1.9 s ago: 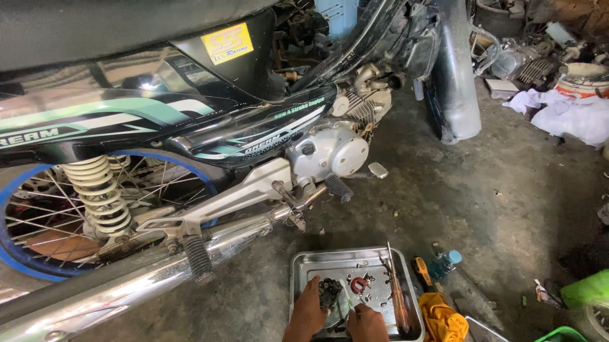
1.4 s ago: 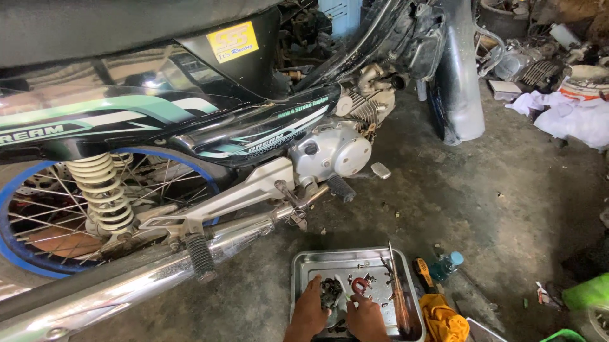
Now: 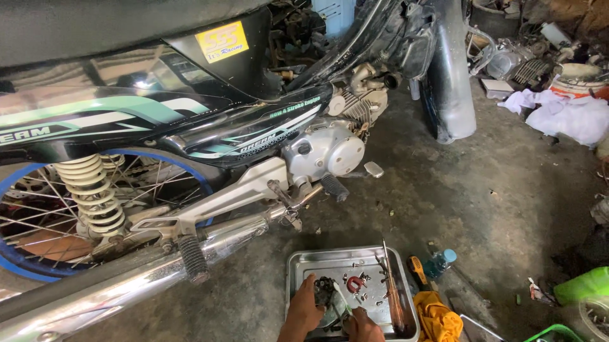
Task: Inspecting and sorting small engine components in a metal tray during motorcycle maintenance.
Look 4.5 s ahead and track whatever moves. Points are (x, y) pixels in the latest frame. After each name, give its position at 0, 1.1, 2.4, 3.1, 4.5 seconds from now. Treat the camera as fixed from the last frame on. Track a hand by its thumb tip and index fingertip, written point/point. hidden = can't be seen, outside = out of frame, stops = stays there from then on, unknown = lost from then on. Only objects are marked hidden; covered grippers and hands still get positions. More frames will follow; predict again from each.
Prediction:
white and green toothbrush: (346, 305) (344, 301) (348, 301) (348, 300) (330, 306)
right hand: (353, 321)/(352, 313) (346, 312)/(347, 313) (351, 312)/(354, 311) (350, 315)/(352, 304) (342, 316)/(341, 311)

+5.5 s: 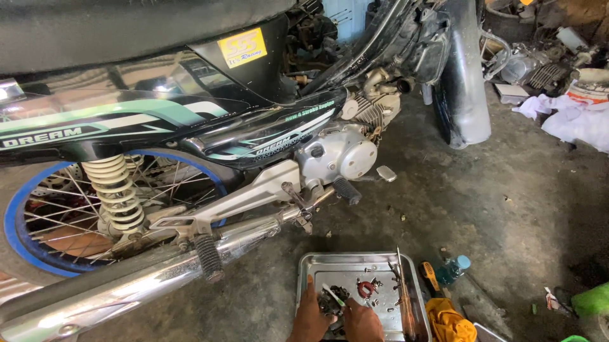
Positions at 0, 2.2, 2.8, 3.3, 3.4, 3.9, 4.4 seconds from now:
white and green toothbrush: (341, 302) (403, 320) (405, 327) stops
metal carburetor body: (332, 300) (344, 294) (338, 295) (342, 294) (341, 294) (347, 298) (321, 302)
small plastic bottle with blue cap: (452, 271) (452, 271) (452, 271) (453, 264) (452, 264) (453, 272) (434, 268)
left hand: (335, 318)/(308, 278) (333, 305)/(329, 278) (325, 303)/(327, 280) (332, 300)/(332, 280) (333, 300)/(332, 279) (348, 299)/(344, 280) (320, 299)/(314, 281)
right hand: (346, 309)/(347, 311) (401, 324)/(405, 306) (441, 274)/(474, 268) (437, 269)/(467, 255) (436, 270)/(463, 254) (440, 278)/(460, 265) (421, 279)/(436, 263)

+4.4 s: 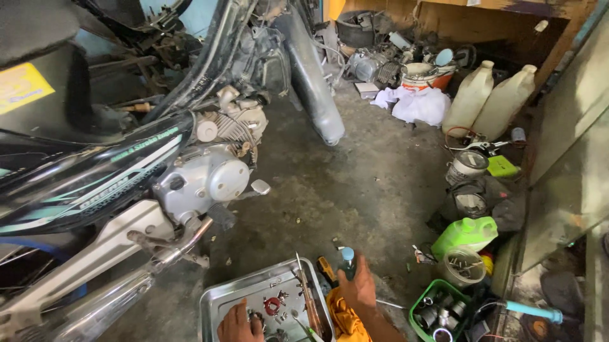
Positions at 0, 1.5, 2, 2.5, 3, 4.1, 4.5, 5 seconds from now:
metal carburetor body: (255, 321) (277, 309) (272, 313) stops
small plastic bottle with blue cap: (347, 262) (305, 298) (304, 301) (305, 306) (301, 308) (308, 305) stops
left hand: (253, 319)/(245, 301) (264, 321)/(262, 305) (258, 325)/(252, 295) (259, 325)/(253, 297) (256, 327)/(247, 301) stops
right hand: (340, 274)/(352, 255) (313, 315)/(313, 291) (313, 309)/(315, 302) (314, 317)/(319, 309) (313, 320)/(308, 310) (323, 308)/(320, 303) (326, 310)/(324, 301) (321, 304)/(321, 298)

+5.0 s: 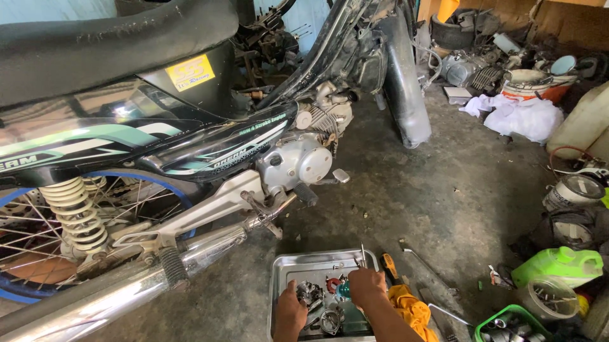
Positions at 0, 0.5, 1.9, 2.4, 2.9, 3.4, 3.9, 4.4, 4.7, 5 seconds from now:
right hand: (361, 293)/(361, 288) (365, 301)/(359, 294) (358, 297)/(351, 287) (359, 300)/(352, 290) (359, 292)/(354, 284) (357, 293)/(351, 284) (355, 291)/(348, 281) (355, 289)/(348, 280) (354, 289)/(348, 280) (349, 294)/(343, 279)

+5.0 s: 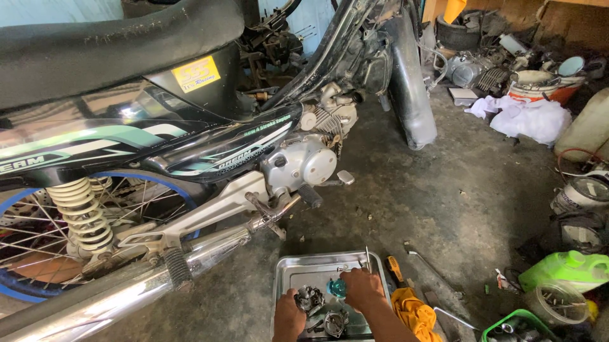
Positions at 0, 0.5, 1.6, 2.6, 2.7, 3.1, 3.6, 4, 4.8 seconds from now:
left hand: (297, 313)/(295, 292) (295, 314)/(296, 293) (296, 312)/(293, 288) (300, 312)/(294, 288) (300, 313)/(294, 288) (299, 313)/(296, 290) (298, 313)/(295, 291) (301, 313)/(296, 291) (302, 300)/(296, 272)
right hand: (352, 297)/(346, 281) (346, 295)/(345, 278) (344, 296)/(341, 291) (358, 296)/(346, 285) (357, 296)/(348, 288) (356, 298)/(346, 291) (353, 294)/(346, 283) (359, 296)/(350, 285) (357, 293)/(355, 272)

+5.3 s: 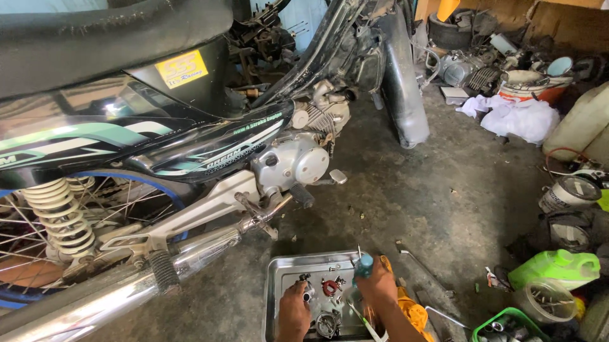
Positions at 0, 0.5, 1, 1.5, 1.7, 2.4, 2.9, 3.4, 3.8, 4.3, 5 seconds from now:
white and green toothbrush: (366, 323) (366, 323) (366, 323) (366, 323) (366, 323) (361, 320) (354, 300) (338, 297) (320, 296) (320, 301) (327, 299)
metal carburetor body: (304, 291) (303, 287) (293, 284) (298, 286) (296, 288) (294, 293) (296, 295) (301, 298) stops
small plastic bottle with blue cap: (364, 268) (396, 263) (415, 265) (414, 269) stops
left hand: (303, 304)/(306, 283) (305, 299)/(306, 285) (301, 294)/(299, 279) (294, 288)/(289, 273) (290, 291)/(285, 276) (287, 301)/(280, 287) (287, 301)/(278, 288) (292, 300)/(283, 285) (292, 298)/(284, 283) stops
right hand: (359, 275)/(370, 262) (388, 268)/(403, 259) (406, 268)/(424, 262) (389, 252)/(411, 235) (365, 276)/(370, 269) (366, 320)/(369, 314) (357, 305)/(355, 298) (340, 303)/(337, 294) (325, 299)/(324, 297) (325, 305)/(323, 304) (331, 301)/(330, 300)

